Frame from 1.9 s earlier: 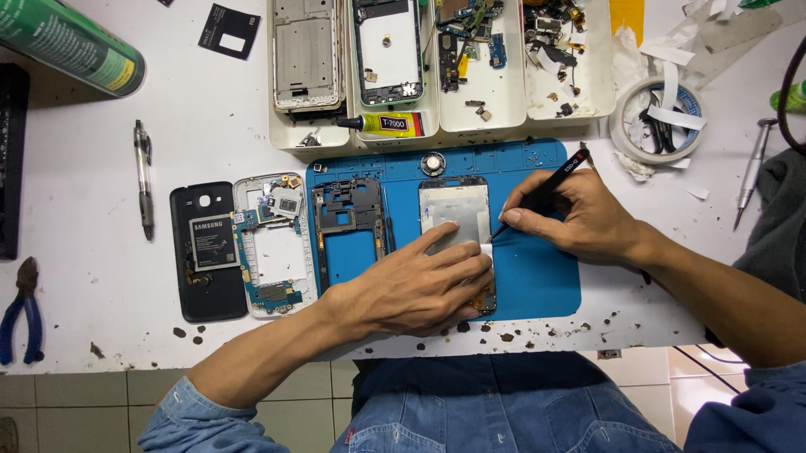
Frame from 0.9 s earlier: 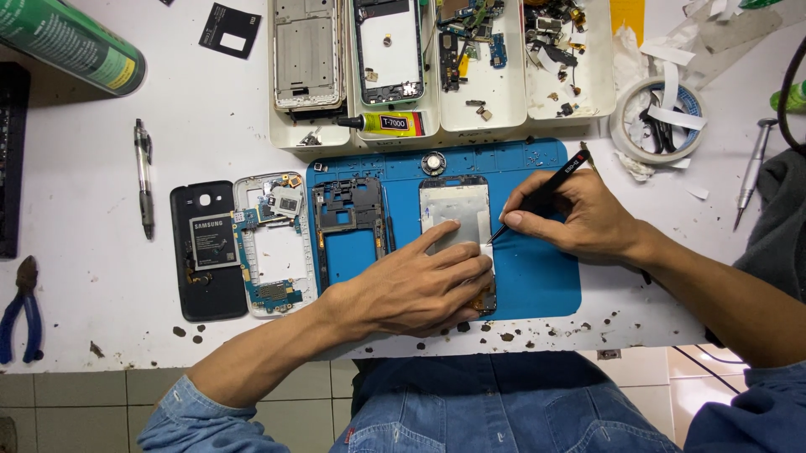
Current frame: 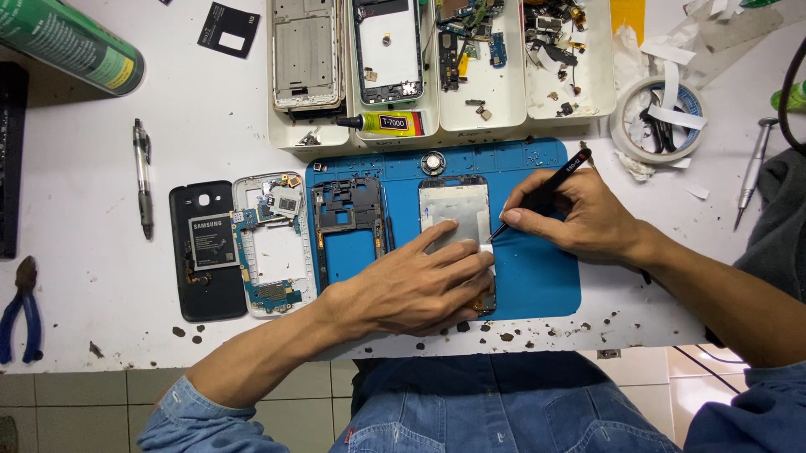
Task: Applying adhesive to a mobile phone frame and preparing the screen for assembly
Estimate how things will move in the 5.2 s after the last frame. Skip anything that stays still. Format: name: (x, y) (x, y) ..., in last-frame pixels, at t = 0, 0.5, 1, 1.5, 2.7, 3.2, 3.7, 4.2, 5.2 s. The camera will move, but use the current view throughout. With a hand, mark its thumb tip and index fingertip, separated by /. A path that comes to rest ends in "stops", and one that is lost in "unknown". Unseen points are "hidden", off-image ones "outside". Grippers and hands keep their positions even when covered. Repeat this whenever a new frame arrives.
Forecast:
left hand: (480, 311)/(481, 282) (479, 311)/(481, 283) (481, 313)/(482, 284) (479, 312)/(476, 286) (481, 311)/(478, 287) (481, 300)/(487, 270) (480, 293)/(481, 265) (461, 272)/(483, 256) (459, 268)/(486, 252)

